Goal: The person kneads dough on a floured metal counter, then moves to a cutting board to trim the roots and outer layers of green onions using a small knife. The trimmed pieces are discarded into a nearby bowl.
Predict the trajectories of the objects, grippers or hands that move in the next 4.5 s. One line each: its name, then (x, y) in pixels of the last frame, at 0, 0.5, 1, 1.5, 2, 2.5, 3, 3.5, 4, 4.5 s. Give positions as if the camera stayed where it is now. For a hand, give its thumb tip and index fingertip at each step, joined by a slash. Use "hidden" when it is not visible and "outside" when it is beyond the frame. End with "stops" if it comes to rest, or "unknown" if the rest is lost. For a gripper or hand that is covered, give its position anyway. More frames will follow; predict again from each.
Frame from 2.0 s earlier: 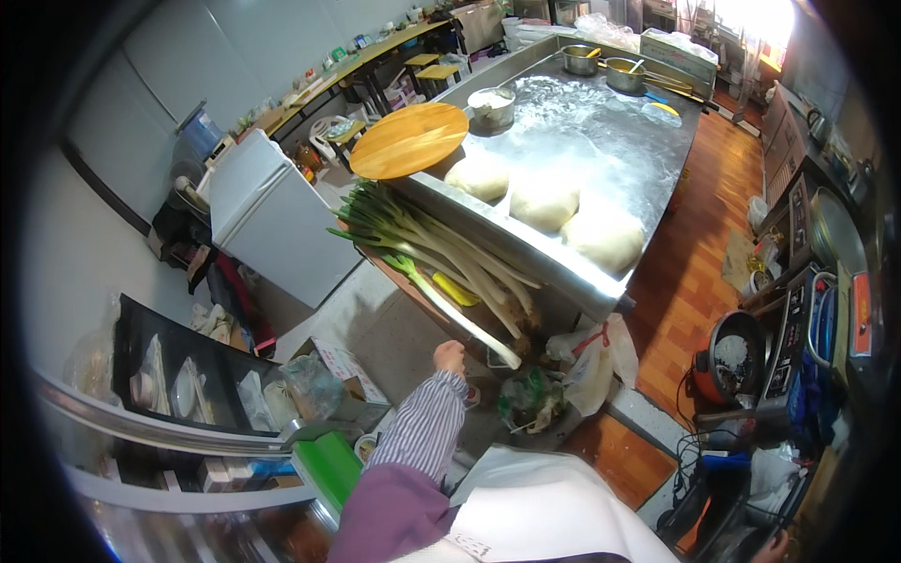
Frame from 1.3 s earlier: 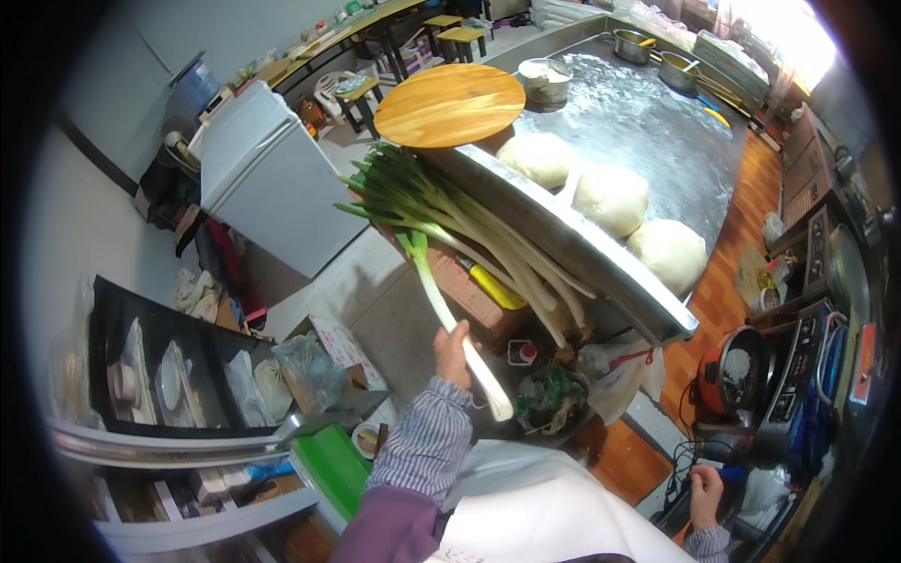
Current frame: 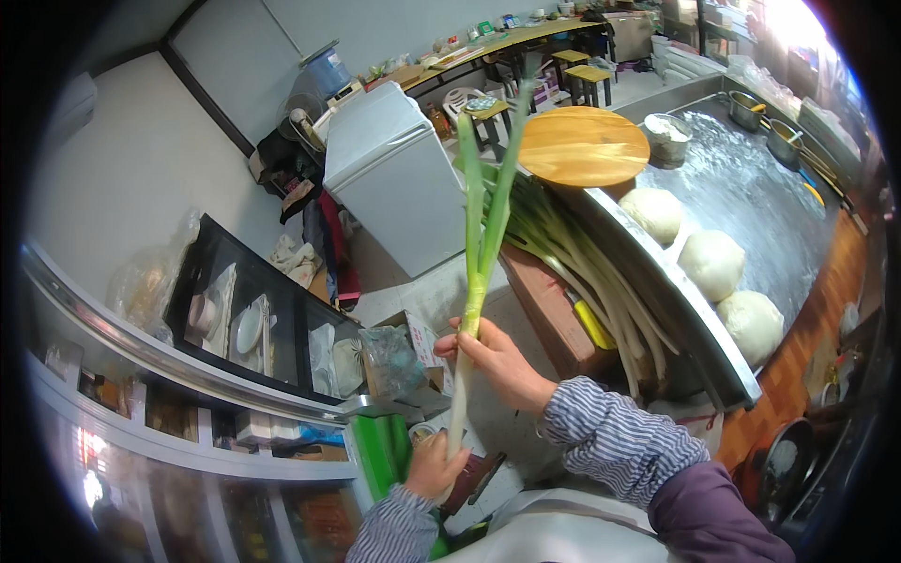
long green onion: (472, 312) (499, 412) (637, 481) (566, 544) (528, 509) (553, 519) (538, 533) (396, 476) (440, 454) (516, 474)
left hand: (463, 451)/(454, 445) (518, 431)/(513, 412) (585, 522)/(582, 503) (557, 554)/(554, 538) (541, 529)/(539, 515) (563, 529)/(564, 512) (548, 541)/(551, 524) (418, 477)/(425, 458) (422, 445)/(450, 429) (536, 466)/(556, 471)
right hand: (467, 339)/(453, 332) (488, 464)/(484, 447) (621, 525)/(622, 520) (694, 526)/(704, 519) (842, 435)/(839, 432) (642, 520)/(628, 505) (657, 497)/(652, 493) (671, 413)/(666, 418) (580, 484)/(583, 454) (572, 506)/(576, 503)

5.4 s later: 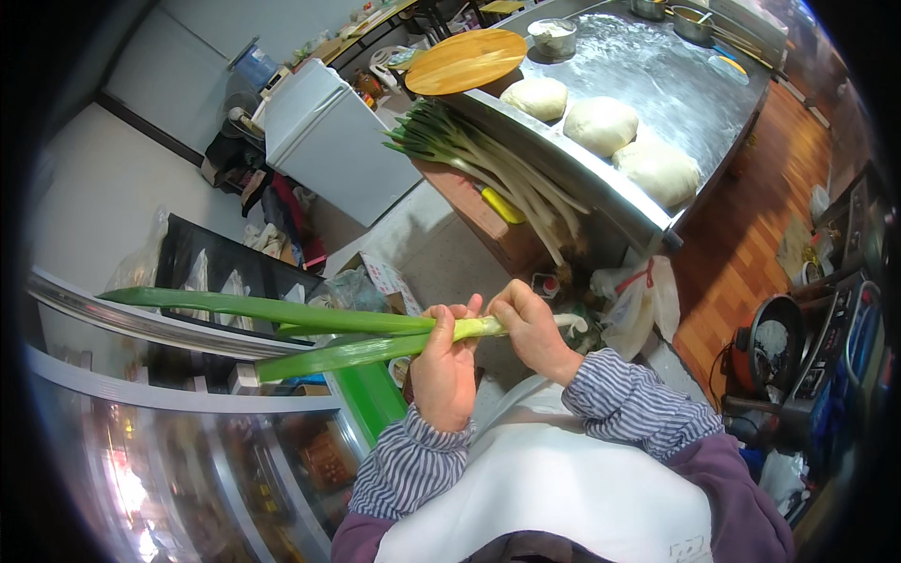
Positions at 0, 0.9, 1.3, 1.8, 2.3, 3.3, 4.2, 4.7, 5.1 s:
long green onion: (415, 331) (405, 328) (410, 331) (394, 337) (360, 349) (383, 297) (418, 289) (435, 305) (404, 326)
left hand: (437, 308)/(449, 310) (403, 312)/(419, 295) (404, 330)/(433, 312) (309, 315)/(343, 325) (269, 331)/(282, 340) (392, 297)/(410, 294) (435, 292)/(454, 289) (465, 315)/(476, 302) (438, 299)/(422, 299)
right hand: (494, 309)/(498, 312) (470, 350)/(474, 333) (494, 309)/(494, 323) (529, 285)/(529, 295) (702, 270)/(700, 276) (528, 346)/(535, 347) (509, 333)/(502, 325) (512, 339)/(510, 340) (496, 355)/(490, 350)

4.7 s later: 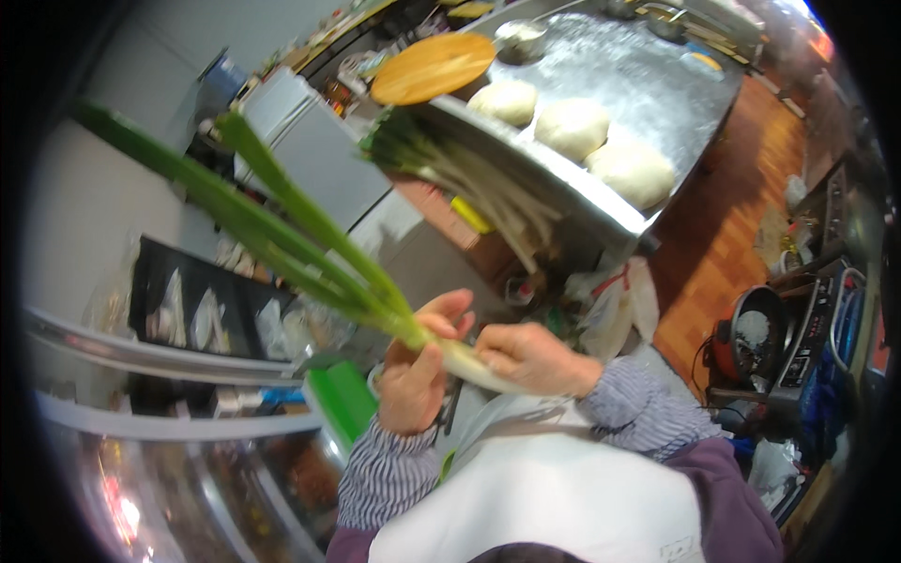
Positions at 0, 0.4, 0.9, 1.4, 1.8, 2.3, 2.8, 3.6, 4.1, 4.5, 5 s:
long green onion: (405, 329) (375, 354) (390, 376) (385, 356) (383, 359) (367, 350) (366, 337) (414, 313) (422, 310) (415, 312) (411, 330)
left hand: (436, 343)/(447, 327) (407, 327)/(391, 327) (448, 372)/(416, 314) (405, 349)/(407, 331) (376, 333)/(393, 341) (361, 317)/(382, 316) (354, 306)/(374, 304) (426, 296)/(440, 300) (431, 300)/(445, 299) (424, 302)/(435, 302) (416, 319)/(428, 320)
right hand: (487, 358)/(486, 358) (472, 376)/(466, 370) (476, 358)/(479, 362) (540, 297)/(535, 305) (546, 293)/(547, 305) (515, 349)/(520, 329) (556, 350)/(553, 338) (558, 362)/(559, 358) (555, 353)/(555, 353) (571, 358)/(571, 358) (543, 347)/(563, 334)

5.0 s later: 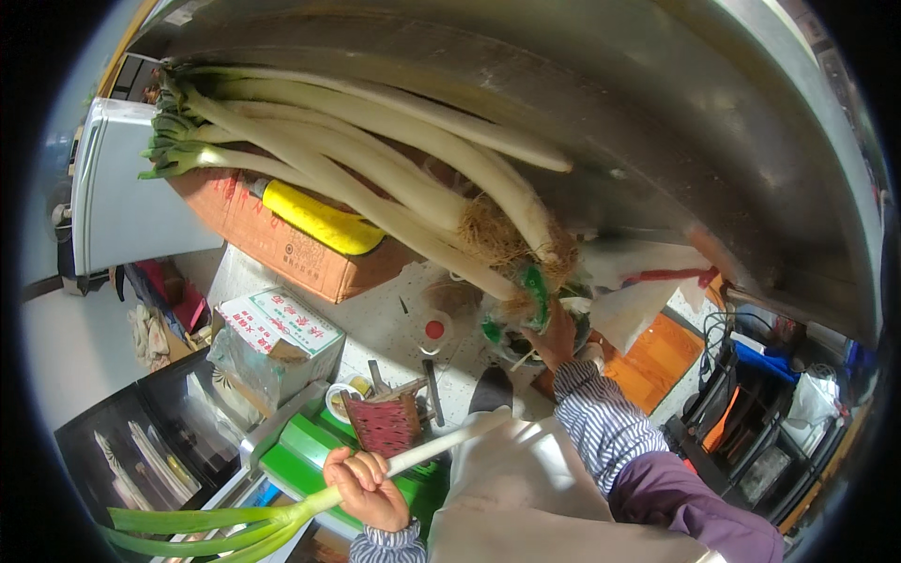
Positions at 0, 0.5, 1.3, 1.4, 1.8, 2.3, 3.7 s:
green printed plastic bag: (527, 318) (528, 320) (534, 325) (536, 326) (531, 324) (505, 346) (469, 307)
right hand: (529, 328)/(553, 300) (504, 326)/(509, 315) (572, 347)/(573, 335) (569, 351)/(570, 339) (523, 360)/(522, 342) (539, 359)/(536, 345) (500, 345)/(509, 299)

